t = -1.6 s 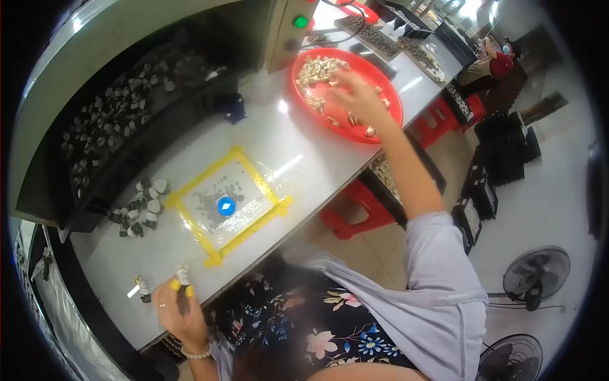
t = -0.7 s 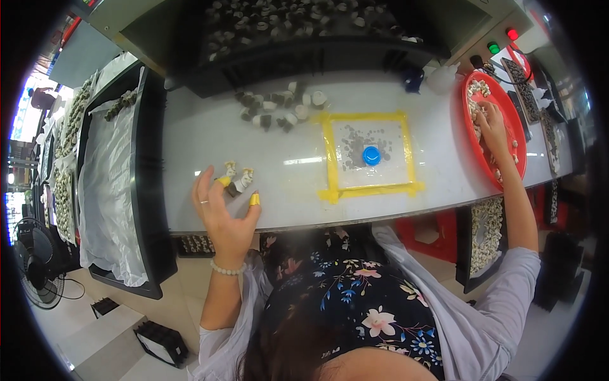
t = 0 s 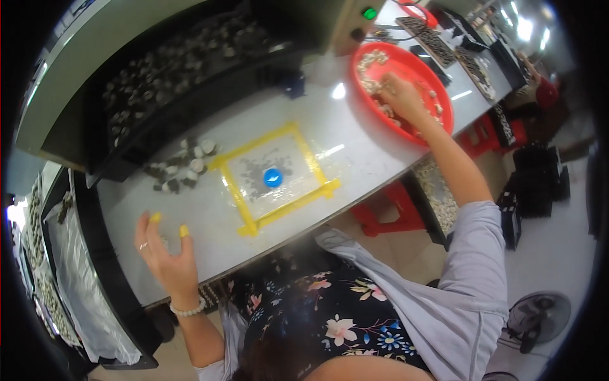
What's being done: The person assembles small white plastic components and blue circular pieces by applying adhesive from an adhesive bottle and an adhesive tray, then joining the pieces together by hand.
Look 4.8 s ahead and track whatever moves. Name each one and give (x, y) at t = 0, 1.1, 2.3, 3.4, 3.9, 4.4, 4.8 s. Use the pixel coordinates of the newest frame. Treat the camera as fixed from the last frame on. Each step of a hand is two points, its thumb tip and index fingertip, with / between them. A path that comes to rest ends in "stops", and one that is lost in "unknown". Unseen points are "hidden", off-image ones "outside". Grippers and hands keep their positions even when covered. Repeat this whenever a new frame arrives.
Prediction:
handful of small white and gold pieces: (385, 89) (349, 117) stops
white and dark figurine body: hidden (239, 215) (244, 219) (259, 208) (260, 208) (260, 211) (208, 246)
small white and gold figurine head: hidden (337, 143) (302, 167) (280, 172) (270, 196) (265, 202) (206, 232)
left hand: (177, 231)/(153, 215) (237, 231)/(225, 209) (230, 219)/(241, 207) (257, 218)/(251, 202) (257, 218)/(253, 202) (257, 219)/(255, 206) (212, 257)/(204, 250)
right hand: (384, 89)/(385, 81) (320, 144)/(318, 138) (311, 175)/(301, 159) (290, 179)/(277, 169) (281, 199)/(263, 186) (277, 206)/(260, 194) (360, 139)/(360, 127)

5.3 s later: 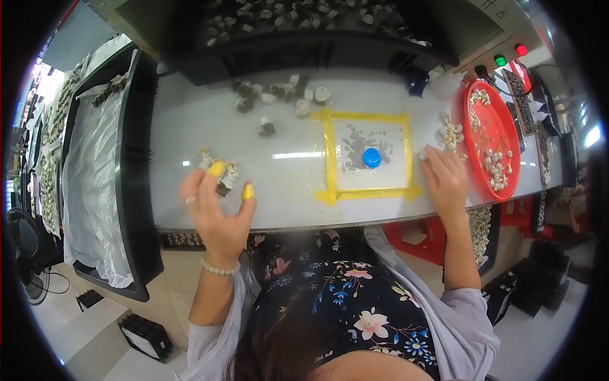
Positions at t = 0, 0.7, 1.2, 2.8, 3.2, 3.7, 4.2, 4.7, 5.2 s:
white and dark figurine body: (266, 127) (333, 175) (349, 180) (245, 189) hidden hidden hidden hidden hidden
small white and gold figurine head: (423, 155) (377, 160) (372, 157) (249, 175) hidden hidden hidden hidden hidden
left hand: (240, 183)/(223, 166) (322, 185)/(320, 163) (338, 188)/(339, 170) (245, 208)/(238, 199) (246, 195)/(203, 168) (240, 194)/(209, 169) (251, 189)/(216, 168) (250, 196)/(208, 176) (245, 187)/(218, 165)
right hand: (428, 163)/(430, 152) (385, 167)/(382, 154) (382, 168)/(376, 157) (453, 160)/(456, 154) (446, 162)/(450, 154) stops

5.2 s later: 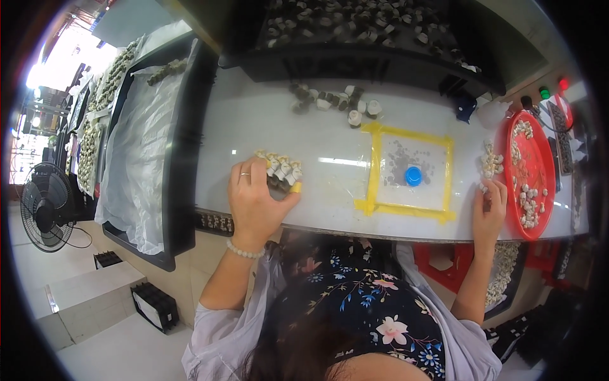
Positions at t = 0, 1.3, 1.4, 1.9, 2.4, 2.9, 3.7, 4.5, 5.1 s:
row of white and dark figurines: (280, 172) (147, 79) (151, 78) (153, 77) (154, 76) (150, 79) stops
white and dark figurine body: hidden hidden hidden hidden hidden hidden (301, 107) (361, 183) (378, 195)
small white and gold figurine head: (482, 187) hidden hidden hidden hidden (474, 187) (448, 181) (444, 174) (439, 173)
left hand: (290, 184)/(267, 160) (150, 79)/(135, 85) (151, 78)/(136, 83) (148, 76)/(145, 81) (148, 93)/(152, 74) (131, 83)/(133, 65) (302, 135)/(293, 106) (342, 164)/(358, 161) (362, 197)/(373, 175)
right hand: (482, 192)/(485, 180) (482, 198)/(485, 186) (484, 199)/(487, 186) (484, 199)/(489, 181) (484, 194)/(486, 176) (473, 195)/(477, 179) (444, 193)/(446, 170) (443, 180)/(441, 170) (441, 183)/(439, 166)

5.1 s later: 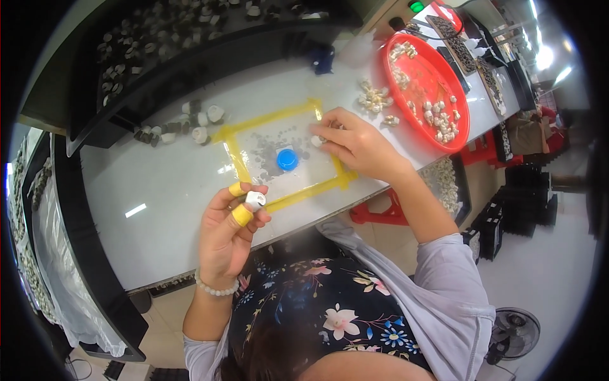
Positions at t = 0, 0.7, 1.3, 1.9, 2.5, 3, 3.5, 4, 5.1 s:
white and dark figurine body: (254, 201) (260, 197) (267, 195) (274, 197) (166, 223) (162, 224) (157, 225) stops
small white and gold figurine head: (318, 140) (294, 158) (294, 162) (286, 190) (165, 207) stops
white and dark figurine body: (200, 135) (200, 135) (200, 135) (200, 135) (200, 135) (198, 135) (235, 190) (243, 198) (271, 193)
small white and gold figurine head: hidden hidden hidden hidden (388, 115) (319, 155) (322, 152) (295, 160) (283, 185)
left hand: (244, 208)/(246, 180) (253, 205)/(254, 183) (266, 206)/(261, 182) (269, 206)/(266, 190) (170, 237)/(159, 227) (199, 147)/(187, 128) (235, 201)/(226, 176) (243, 206)/(250, 186) (265, 203)/(263, 183)
right hand: (326, 147)/(315, 132) (302, 165)/(293, 153) (305, 171)/(291, 154) (298, 199)/(280, 179) (395, 125)/(390, 111) (334, 154)/(322, 148) (330, 160)/(322, 143) (305, 166)/(295, 154) (296, 194)/(277, 175)

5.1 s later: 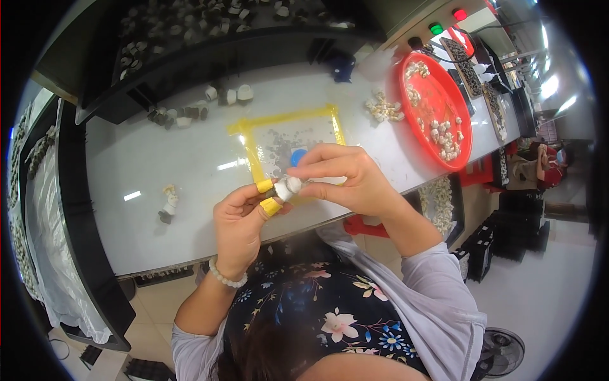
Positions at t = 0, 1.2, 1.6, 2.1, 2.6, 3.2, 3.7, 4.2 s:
white and dark figurine body: (282, 190) hidden hidden (173, 205) stops
small white and gold figurine head: (294, 184) hidden hidden (176, 190) stops
white and dark figurine body: (245, 93) (245, 93) (256, 109) (255, 200) (281, 189) (285, 196) (193, 216) hidden
small white and gold figurine head: hidden (336, 157) (322, 156) (308, 160) (306, 168) (293, 188) (192, 199) hidden
small white and gold figurine head: hidden hidden hidden hidden hidden hidden (371, 104) (328, 160)
left hand: (274, 200)/(273, 180) (225, 124)/(223, 96) (245, 125)/(243, 100) (255, 209)/(256, 184) (275, 199)/(274, 177) (280, 203)/(279, 184) (190, 224)/(182, 214) (217, 111)/(231, 91)
right hand: (307, 194)/(292, 172) (347, 160)/(340, 147) (332, 163)/(322, 150) (318, 165)/(308, 156) (317, 178)/(307, 160) (308, 197)/(292, 182) (374, 108)/(373, 97) (335, 165)/(325, 152)

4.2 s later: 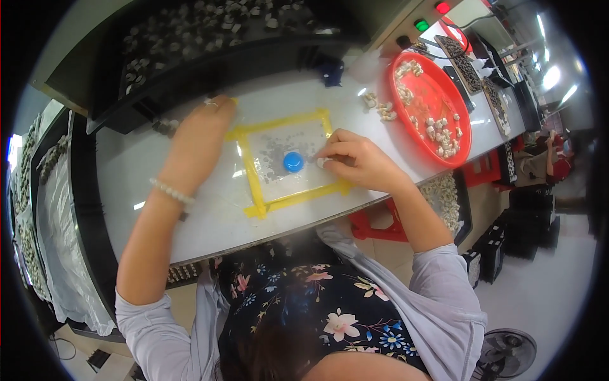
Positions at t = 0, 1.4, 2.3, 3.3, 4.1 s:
white and dark figurine body: hidden (272, 192) (284, 193) (199, 210) (199, 210)
small white and gold figurine head: (323, 162) (297, 162) (295, 185) hidden hidden
small white and gold figurine head: hidden hidden hidden (372, 112) (335, 156)
left hand: (216, 120)/(227, 101) (267, 202)/(264, 184) (276, 199)/(276, 183) (194, 190)/(178, 171) (216, 177)/(220, 155)
right hand: (329, 166)/(319, 154) (314, 167)/(305, 161) (304, 196)/(289, 175) (364, 114)/(365, 103) (344, 161)/(335, 148)

